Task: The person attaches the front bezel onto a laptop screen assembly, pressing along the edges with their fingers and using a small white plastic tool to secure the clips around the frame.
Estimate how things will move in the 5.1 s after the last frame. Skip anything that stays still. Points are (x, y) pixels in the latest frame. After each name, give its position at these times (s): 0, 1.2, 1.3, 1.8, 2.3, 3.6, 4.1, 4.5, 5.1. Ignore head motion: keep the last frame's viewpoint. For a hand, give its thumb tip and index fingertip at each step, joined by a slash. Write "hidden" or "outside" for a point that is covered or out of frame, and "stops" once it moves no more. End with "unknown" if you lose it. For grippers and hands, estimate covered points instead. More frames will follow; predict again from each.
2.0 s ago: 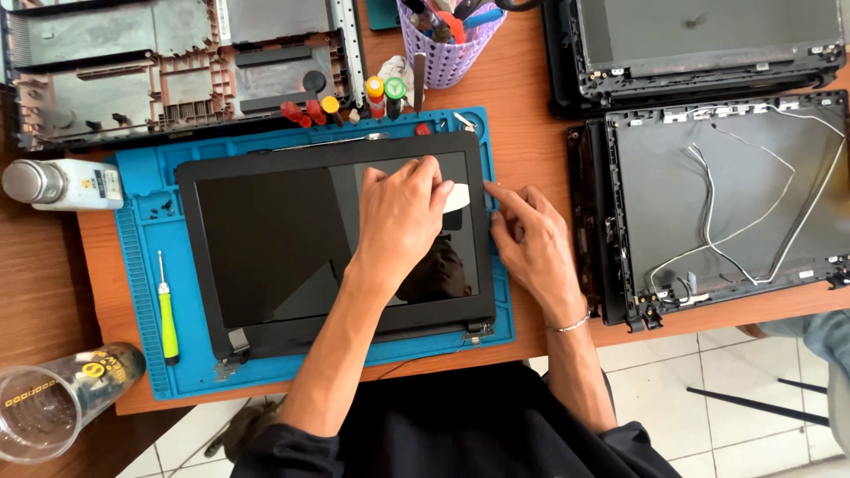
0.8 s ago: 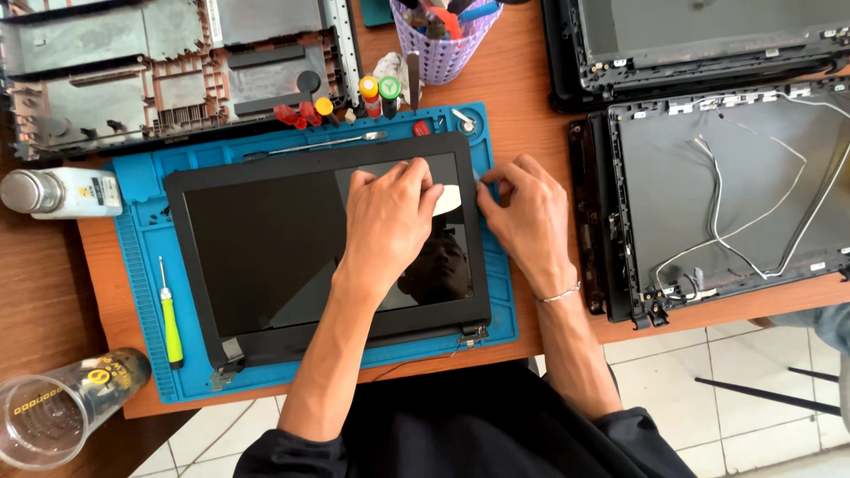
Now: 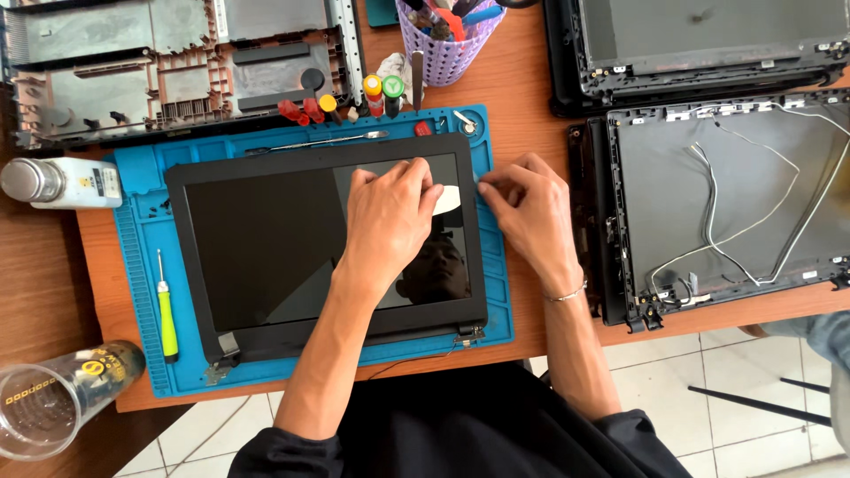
flat plastic pry tool with white tip: (442, 200) (441, 201) (442, 201) (440, 202) (441, 203) (442, 206) (449, 216) (456, 228) (460, 249)
left hand: (438, 187)/(425, 191) (438, 186)/(424, 191) (439, 187)/(425, 191) (438, 187)/(424, 192) (437, 189)/(424, 193) (440, 195)/(435, 195) (447, 207)/(437, 203) (453, 228)/(444, 222) (457, 250)/(449, 247)
right hand: (484, 188)/(485, 175) (510, 179)/(497, 167) (506, 177)/(492, 169) (493, 189)/(485, 178) (490, 187)/(482, 175) (483, 235)/(485, 210) stops

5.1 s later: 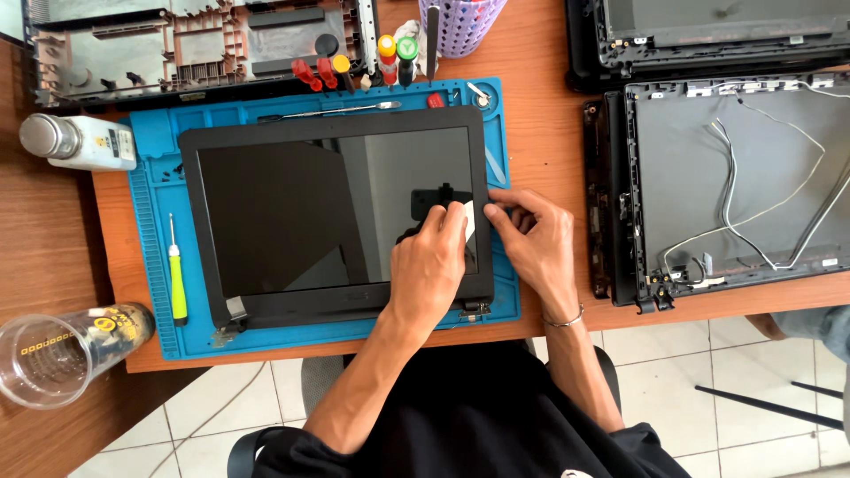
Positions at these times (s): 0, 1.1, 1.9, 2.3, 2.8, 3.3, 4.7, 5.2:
flat plastic pry tool with white tip: (466, 223) (455, 206) (468, 229) (464, 255) (464, 253) (460, 249) (458, 226) (452, 229)
left hand: (463, 223)/(455, 221) (462, 190)/(446, 186) (469, 221)/(459, 218) (463, 250)/(452, 248) (465, 240)/(452, 240) (461, 268)/(455, 238) (464, 235)/(449, 204) (464, 241)/(443, 214)

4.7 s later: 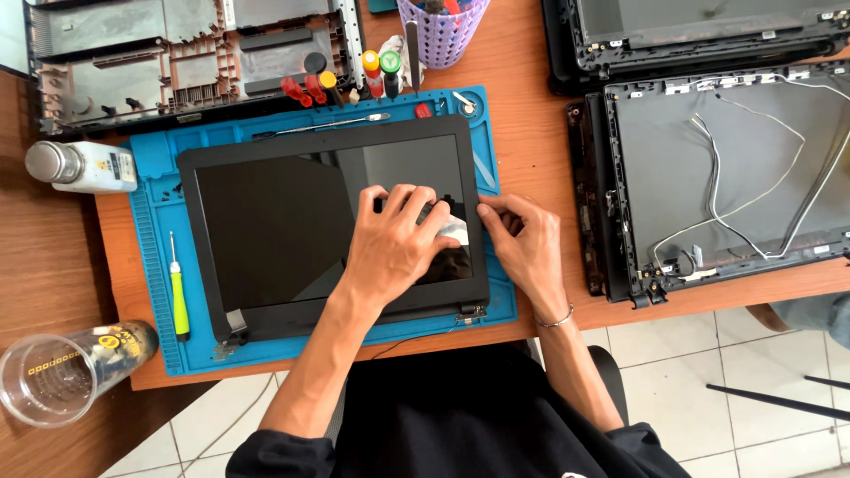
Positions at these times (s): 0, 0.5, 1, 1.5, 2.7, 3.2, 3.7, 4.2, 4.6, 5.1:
flat plastic pry tool with white tip: (450, 232) (445, 236) (450, 246) (449, 255) (445, 209) (422, 269) (395, 280) (388, 276) (303, 251) (185, 274)
left hand: (457, 241)/(441, 211) (457, 246)/(435, 221) (450, 243)/(434, 246) (443, 245)/(430, 260) (436, 198)/(428, 208) (418, 254)/(406, 257) (388, 269)/(386, 269) (380, 264)/(375, 264) (286, 255)/(280, 259) (157, 276)/(156, 275)
right hand: (483, 208)/(483, 194) (482, 209)/(484, 195) (482, 209)/(484, 195) (481, 208)/(483, 194) (477, 217)/(481, 186) (465, 277)/(466, 251) (437, 329)/(436, 279) (436, 323)/(434, 279) (428, 327)/(421, 284) (432, 328)/(426, 285)

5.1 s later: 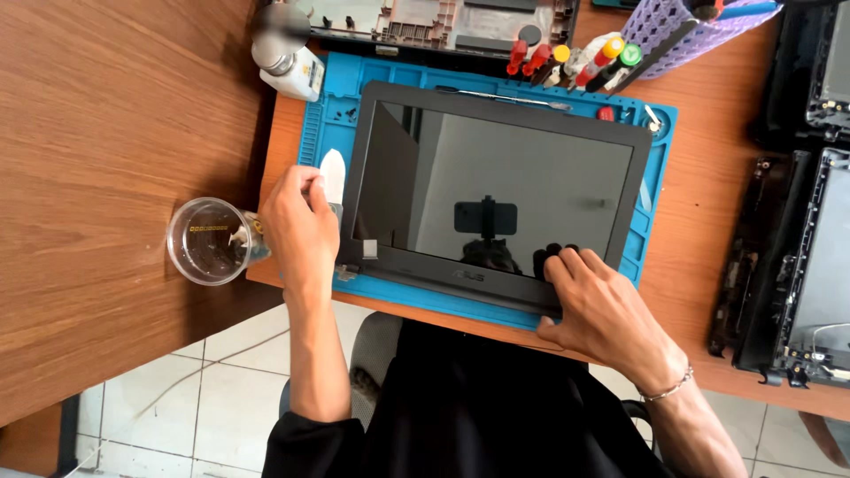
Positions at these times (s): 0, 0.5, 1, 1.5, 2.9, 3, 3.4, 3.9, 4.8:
left hand: (319, 178)/(317, 177) (335, 177)/(330, 180) (487, 291)/(478, 247) (540, 320)/(536, 273) (548, 318)/(533, 272) (548, 318)/(532, 274) (547, 319)/(533, 273) (548, 319)/(537, 273) (549, 320)/(542, 274)
right hand: (543, 321)/(556, 278) (565, 319)/(571, 274) (559, 318)/(569, 275) (545, 324)/(569, 284) (563, 325)/(568, 288) (567, 324)/(569, 291) (569, 324)/(569, 289) (570, 328)/(572, 288) (575, 333)/(575, 287)

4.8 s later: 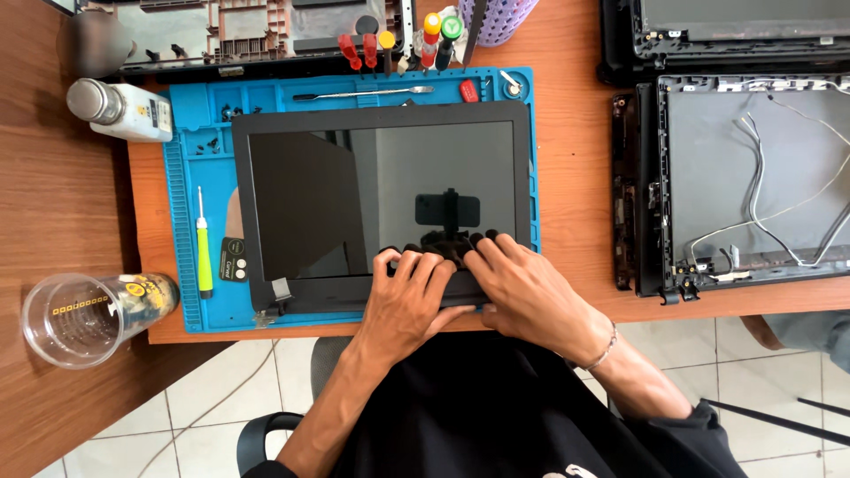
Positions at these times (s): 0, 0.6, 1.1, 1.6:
right hand: (491, 313)/(478, 270) (527, 328)/(513, 264) (521, 310)/(508, 263) (499, 315)/(504, 266)

